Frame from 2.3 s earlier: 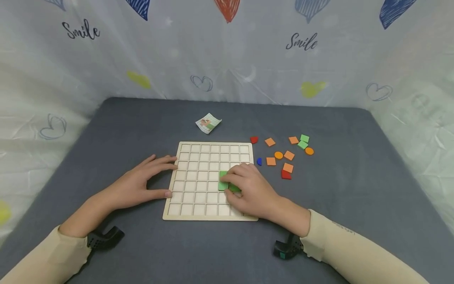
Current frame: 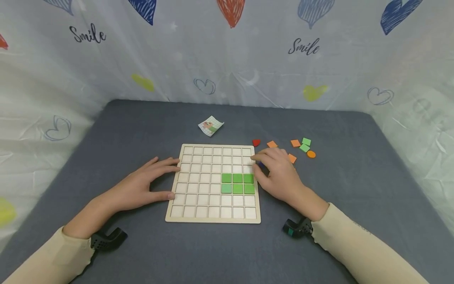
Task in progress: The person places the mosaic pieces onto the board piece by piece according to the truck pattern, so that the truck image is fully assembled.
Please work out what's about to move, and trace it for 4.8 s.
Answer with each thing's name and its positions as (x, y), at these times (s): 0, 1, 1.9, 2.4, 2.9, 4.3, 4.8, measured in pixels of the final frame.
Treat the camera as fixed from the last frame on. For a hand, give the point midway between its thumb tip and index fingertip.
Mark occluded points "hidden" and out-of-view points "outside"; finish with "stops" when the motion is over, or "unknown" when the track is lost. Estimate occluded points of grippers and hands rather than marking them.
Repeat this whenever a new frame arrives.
light green square tile: (304, 148) hidden (303, 148) (302, 148) (301, 144) (224, 184) (215, 188)
right hand: (251, 163) (300, 146) (304, 148) (302, 152) (301, 144) (222, 186) (213, 190)

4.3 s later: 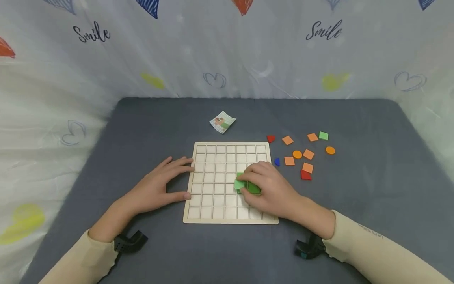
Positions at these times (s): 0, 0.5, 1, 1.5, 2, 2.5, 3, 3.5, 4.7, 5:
light green square tile: (239, 185) (230, 188) stops
light green square tile: (323, 136) (323, 136) (323, 136) (323, 136) (323, 136) (322, 137) (297, 143) (265, 162) (230, 177) (230, 177)
right hand: (237, 186) (229, 191) (232, 191) (289, 150) (321, 135) (322, 136) (297, 144) (264, 164) (229, 178) (229, 178)

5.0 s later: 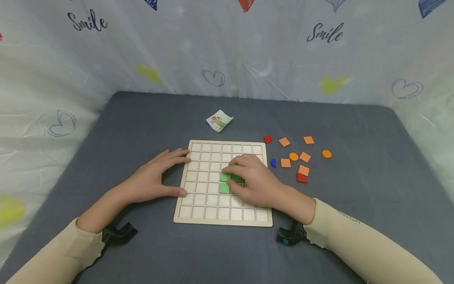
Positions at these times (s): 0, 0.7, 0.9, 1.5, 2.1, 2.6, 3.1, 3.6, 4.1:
orange square tile: (285, 163) (285, 163) (285, 163) (285, 163) (285, 163) (283, 164) (282, 165) (279, 162) (247, 176)
right hand: (223, 178) (230, 176) (233, 175) (264, 168) (282, 164) (281, 164) (279, 165) (277, 164) (244, 177)

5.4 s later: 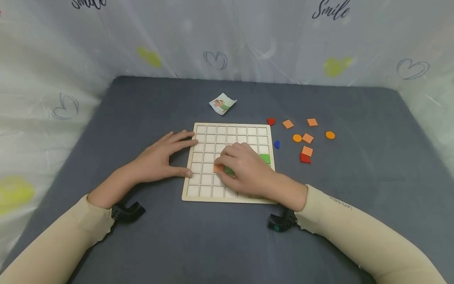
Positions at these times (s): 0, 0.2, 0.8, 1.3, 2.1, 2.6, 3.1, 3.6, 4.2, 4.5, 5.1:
orange square tile: (307, 151) (307, 151) (307, 151) (307, 151) (306, 150) (295, 152) (274, 155) (245, 160) (227, 159) (221, 157) (219, 157)
right hand: (216, 171) (216, 171) (265, 155) (306, 149) (305, 153) (295, 154) (274, 157) (244, 163) (224, 161) (219, 159) (217, 158)

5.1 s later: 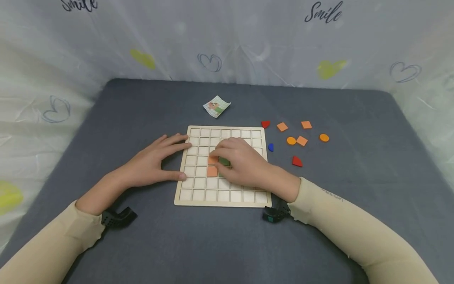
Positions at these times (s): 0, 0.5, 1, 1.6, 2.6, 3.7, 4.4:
orange square tile: (302, 140) (302, 140) (302, 140) (302, 140) hidden (300, 141) (289, 147)
right hand: (211, 162) (211, 162) (215, 161) (239, 152) (288, 142) (300, 142) (290, 148)

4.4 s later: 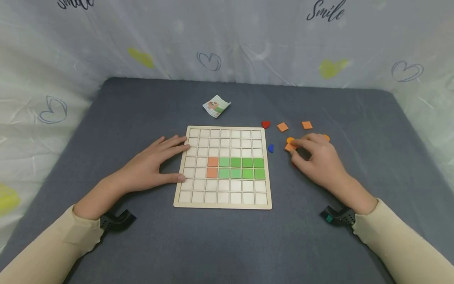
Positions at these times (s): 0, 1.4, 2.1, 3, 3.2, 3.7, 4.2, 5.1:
orange square tile: (290, 148) (236, 156) (214, 153) stops
right hand: (290, 149) (234, 157) (211, 153) (212, 152) (212, 153) (227, 143) (256, 123) (262, 122)

